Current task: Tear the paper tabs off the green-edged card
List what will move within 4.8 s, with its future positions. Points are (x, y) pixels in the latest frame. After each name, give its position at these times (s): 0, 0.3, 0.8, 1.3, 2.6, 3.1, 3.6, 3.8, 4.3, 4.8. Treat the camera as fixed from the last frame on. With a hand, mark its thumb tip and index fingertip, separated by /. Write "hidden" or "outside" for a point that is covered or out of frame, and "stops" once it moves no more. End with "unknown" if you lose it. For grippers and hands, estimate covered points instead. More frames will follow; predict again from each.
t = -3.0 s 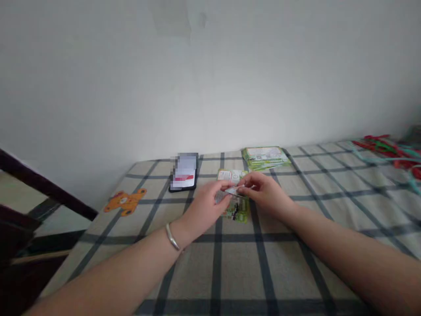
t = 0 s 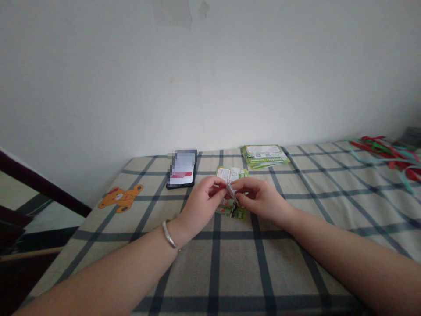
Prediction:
left hand: (226, 190)/(228, 187) (226, 191)/(228, 188) (229, 192)/(230, 190) (228, 198)/(231, 190) (228, 195)/(233, 188) (228, 198)/(233, 195) (230, 201)/(234, 200) (229, 203)/(233, 203) (227, 201)/(233, 198) (228, 202)/(228, 195)
right hand: (237, 197)/(227, 193) (237, 199)/(228, 195) (235, 197)/(231, 194) (234, 197)/(230, 192) (239, 192)/(235, 190) (242, 194)/(235, 195) (241, 196)/(234, 199) (240, 197)/(234, 201) (233, 202)/(233, 195) (232, 207)/(231, 199)

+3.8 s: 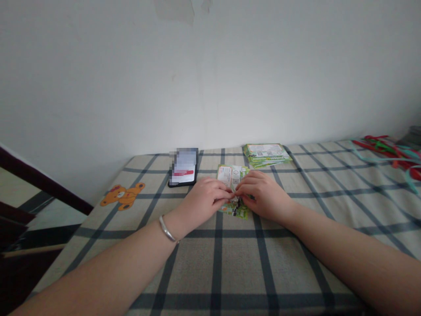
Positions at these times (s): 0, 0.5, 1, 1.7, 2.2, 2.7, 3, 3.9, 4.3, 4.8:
left hand: (231, 201)/(235, 201) (228, 199)/(234, 196) (230, 200)/(230, 193) (233, 199)/(230, 194) (233, 197)/(226, 201) (233, 194)/(227, 195) (230, 194)/(228, 191) (233, 195)/(227, 200) (230, 195)/(225, 201) (230, 195)/(228, 197)
right hand: (242, 195)/(236, 199) (234, 200)/(234, 193) (233, 205)/(233, 196) (235, 199)/(236, 198) (237, 196)/(235, 198) (234, 195)/(238, 197) (238, 192)/(241, 194) (237, 194)/(241, 197) (240, 191)/(240, 194) (237, 195)/(234, 194)

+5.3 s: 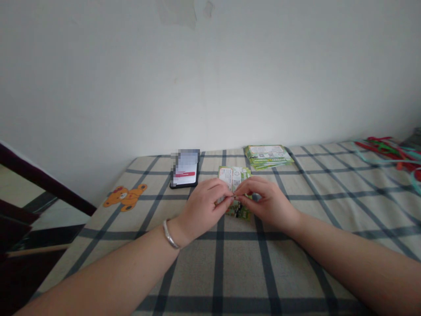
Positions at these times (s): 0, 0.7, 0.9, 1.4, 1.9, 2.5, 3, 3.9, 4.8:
small folded green-and-white paper: (234, 197) (235, 197) (235, 197) (235, 196) (236, 195) (236, 195) (231, 208) (232, 201) (230, 194)
left hand: (231, 198)/(231, 201) (231, 199)/(231, 201) (233, 197)/(233, 200) (230, 195)/(230, 196) (227, 194)/(229, 191) (225, 193)/(228, 190) (222, 191)/(227, 190) (229, 201)/(232, 190) (232, 202)/(236, 179)
right hand: (239, 197)/(239, 200) (239, 196)/(239, 200) (238, 198)/(236, 200) (240, 199)/(240, 200) (243, 196)/(242, 193) (249, 194)/(240, 185) (242, 198)/(234, 199) (236, 207)/(234, 198) (237, 195)/(235, 189)

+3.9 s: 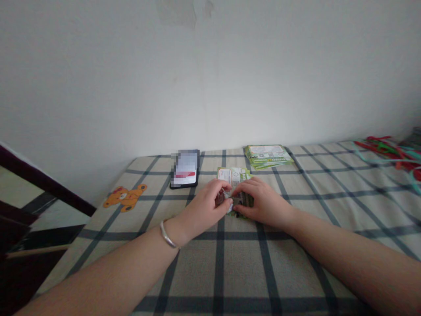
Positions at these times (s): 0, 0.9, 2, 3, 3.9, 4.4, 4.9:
left hand: (229, 201)/(232, 190) (232, 202)/(236, 179) (226, 197)/(226, 194) (230, 199)/(233, 199) (229, 202)/(231, 203) (226, 200)/(227, 202) (224, 197)/(224, 200)
right hand: (236, 207)/(234, 198) (238, 195)/(235, 189) (241, 195)/(243, 195) (241, 200)/(237, 199) (240, 202)/(241, 202) (240, 201)/(245, 199) (241, 203)/(247, 200)

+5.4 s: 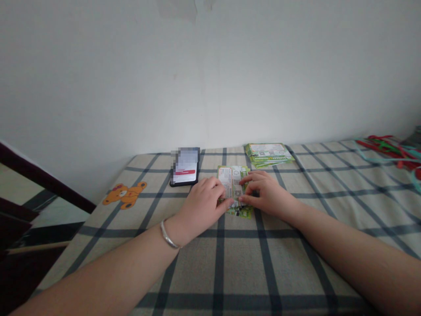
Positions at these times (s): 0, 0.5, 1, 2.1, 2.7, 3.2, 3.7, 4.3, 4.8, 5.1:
left hand: (231, 201)/(221, 202) (230, 203)/(221, 204) (230, 203)/(220, 204) (228, 208)/(233, 209) (223, 208)/(225, 212) (219, 211)/(224, 216) (222, 211)/(227, 213) (227, 210)/(227, 203) (228, 206)/(229, 197) (230, 204)/(228, 197)
right hand: (239, 199)/(248, 201) (238, 199)/(246, 196) (238, 199)/(246, 193) (240, 200)/(241, 202) (245, 208)/(242, 211) (249, 206)/(246, 210) (254, 201)/(247, 207) (246, 198)/(243, 195) (242, 203)/(244, 198) (239, 203)/(239, 198)

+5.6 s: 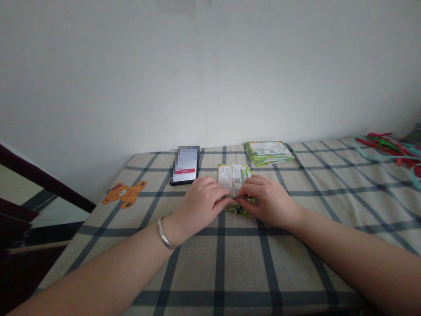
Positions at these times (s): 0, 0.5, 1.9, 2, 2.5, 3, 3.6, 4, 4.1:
small folded green-and-white paper: (234, 198) (234, 198) (237, 167) (236, 163) (225, 148) stops
left hand: (232, 201)/(228, 200) (230, 200)/(226, 201) (220, 196)/(224, 177) (224, 201)/(228, 184) (226, 209)/(229, 191) stops
right hand: (238, 199)/(241, 201) (240, 199)/(243, 203) (248, 171)/(249, 172) (247, 166)/(246, 168) (235, 156)/(233, 155) (241, 192)/(234, 182) (249, 209)/(234, 191) stops

